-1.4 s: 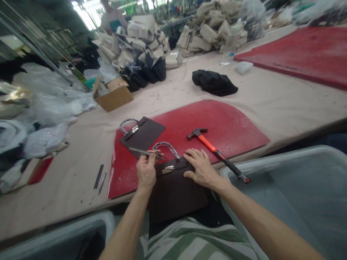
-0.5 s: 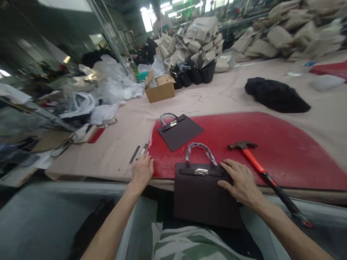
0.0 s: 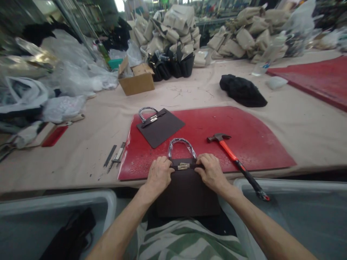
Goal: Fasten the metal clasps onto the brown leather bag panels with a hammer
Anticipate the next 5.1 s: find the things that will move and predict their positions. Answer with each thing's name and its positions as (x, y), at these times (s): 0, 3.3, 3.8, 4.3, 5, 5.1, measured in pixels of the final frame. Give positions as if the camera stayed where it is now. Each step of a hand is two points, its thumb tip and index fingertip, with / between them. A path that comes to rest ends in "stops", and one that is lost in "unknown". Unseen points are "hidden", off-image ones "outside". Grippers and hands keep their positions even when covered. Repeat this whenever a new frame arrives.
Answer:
brown leather bag panel with handle: (187, 186) (180, 170) (183, 171) (187, 185) (184, 181) (184, 181)
right hand: (198, 167)/(197, 166) (214, 171)/(212, 158) (211, 170)/(209, 159) (202, 169)/(203, 157) (187, 172)/(189, 156) (187, 171)/(190, 156)

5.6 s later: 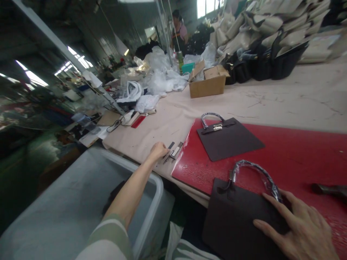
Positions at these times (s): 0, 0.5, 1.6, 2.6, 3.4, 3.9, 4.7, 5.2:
claw hammer with orange and black handle: (332, 191) (332, 191) (332, 191) (332, 191) (332, 191) outside hidden outside
flat dark steel chisel punch: (170, 147) (171, 148) (253, 198) (257, 205) (262, 208) (260, 208) (261, 212) (260, 211)
left hand: (169, 150)/(166, 150) (169, 151)/(166, 153) (240, 200)/(237, 193) (246, 205)/(248, 201) (249, 206)/(255, 205) (249, 206)/(254, 205) stops
right hand: (260, 219)/(264, 196) (254, 219)/(265, 197) (252, 228)/(261, 199) (251, 227)/(261, 198) (296, 226)/(302, 203) outside unknown

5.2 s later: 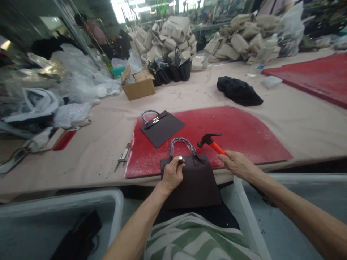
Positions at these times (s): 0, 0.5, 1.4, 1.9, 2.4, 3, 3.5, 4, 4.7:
claw hammer with orange and black handle: (225, 155) (227, 160) (227, 160) (227, 160) (227, 160) (226, 159) (244, 148) (219, 170) (220, 149)
right hand: (220, 154)/(223, 161) (185, 175)/(186, 156) (186, 173)/(187, 155) (186, 174)/(187, 155) (186, 172)/(187, 155) (226, 162)/(228, 162) (231, 156)/(234, 165) (222, 171)/(228, 178) (192, 168)/(189, 155)

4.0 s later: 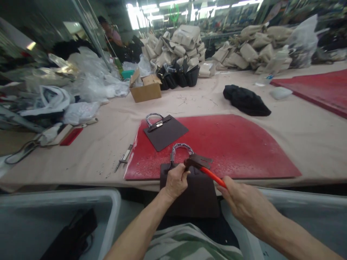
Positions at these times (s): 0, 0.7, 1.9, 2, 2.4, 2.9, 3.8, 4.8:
claw hammer with orange and black handle: (220, 182) (222, 159) (222, 159) (222, 159) (222, 159) (222, 159) (222, 159) (225, 164)
flat dark steel chisel punch: (185, 168) (184, 166) (111, 152) hidden hidden hidden (107, 158) (107, 158)
thin round steel hole punch: (120, 163) (120, 163) (120, 163) (119, 163) (118, 161) (136, 162) (180, 162) (184, 165)
left hand: (186, 170)/(189, 169) (185, 170)/(188, 168) (114, 151)/(114, 152) (120, 152)/(119, 153) (123, 156)/(120, 158) unknown
right hand: (222, 183)/(229, 192) (191, 176)/(189, 162) (186, 175)/(188, 160) (186, 175)/(187, 160) (186, 174)/(187, 160) (188, 177)/(187, 162) (187, 180)/(187, 162) (227, 169)/(230, 170)

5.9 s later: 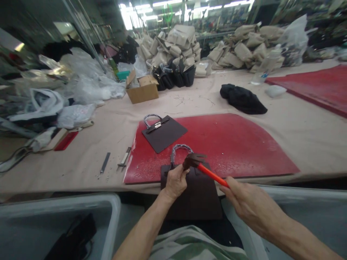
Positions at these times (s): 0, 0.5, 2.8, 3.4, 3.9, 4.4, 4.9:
claw hammer with orange and black handle: (223, 183) (230, 158) (230, 158) (230, 158) (230, 158) (240, 148) (238, 147)
brown leather bag panel with handle: (165, 134) (165, 134) (165, 134) (168, 134) (180, 141) (184, 137) (184, 137)
thin round steel hole punch: (185, 168) (186, 167) (154, 154) (154, 154) (154, 154) (155, 154) hidden
right hand: (221, 184)/(227, 192) (209, 166)/(210, 155) (188, 162)/(190, 157) (194, 158)/(194, 152) (206, 156)/(205, 150) (237, 149)/(239, 151) (238, 150)/(239, 147)

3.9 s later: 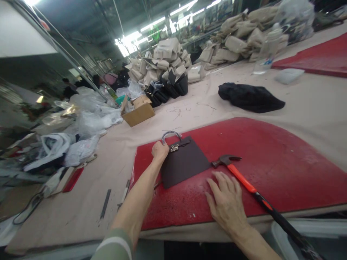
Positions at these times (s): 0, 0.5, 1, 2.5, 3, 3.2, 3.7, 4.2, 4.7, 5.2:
claw hammer with orange and black handle: (255, 193) (259, 171) (256, 170) (264, 189) stops
brown leather bag panel with handle: (183, 162) (184, 160) (184, 160) (213, 239) (214, 237) (213, 233) stops
metal punch with crosspiece guide: (125, 194) (125, 194) (125, 194) (125, 194) (125, 194) (125, 194) (125, 194) (127, 188) (109, 198) (158, 205)
thin round steel hole punch: (158, 186) (155, 185) hidden (142, 180) stops
left hand: (167, 141)/(164, 143) (154, 186)/(155, 187) (157, 156)/(156, 154) (182, 227)/(175, 205) (183, 228)/(176, 206) (186, 229)/(176, 205) (130, 197)/(132, 194) (130, 198)/(124, 199) (121, 203)/(122, 198) (167, 210)/(167, 203)
right hand: (213, 187)/(211, 178) (255, 172)/(259, 172) (257, 174)/(258, 168) (194, 223)/(191, 197) (188, 225)/(185, 197) (188, 220)/(185, 198) (185, 221)/(185, 196) (188, 220)/(186, 197) (188, 222)/(186, 197) (188, 224)/(186, 197)

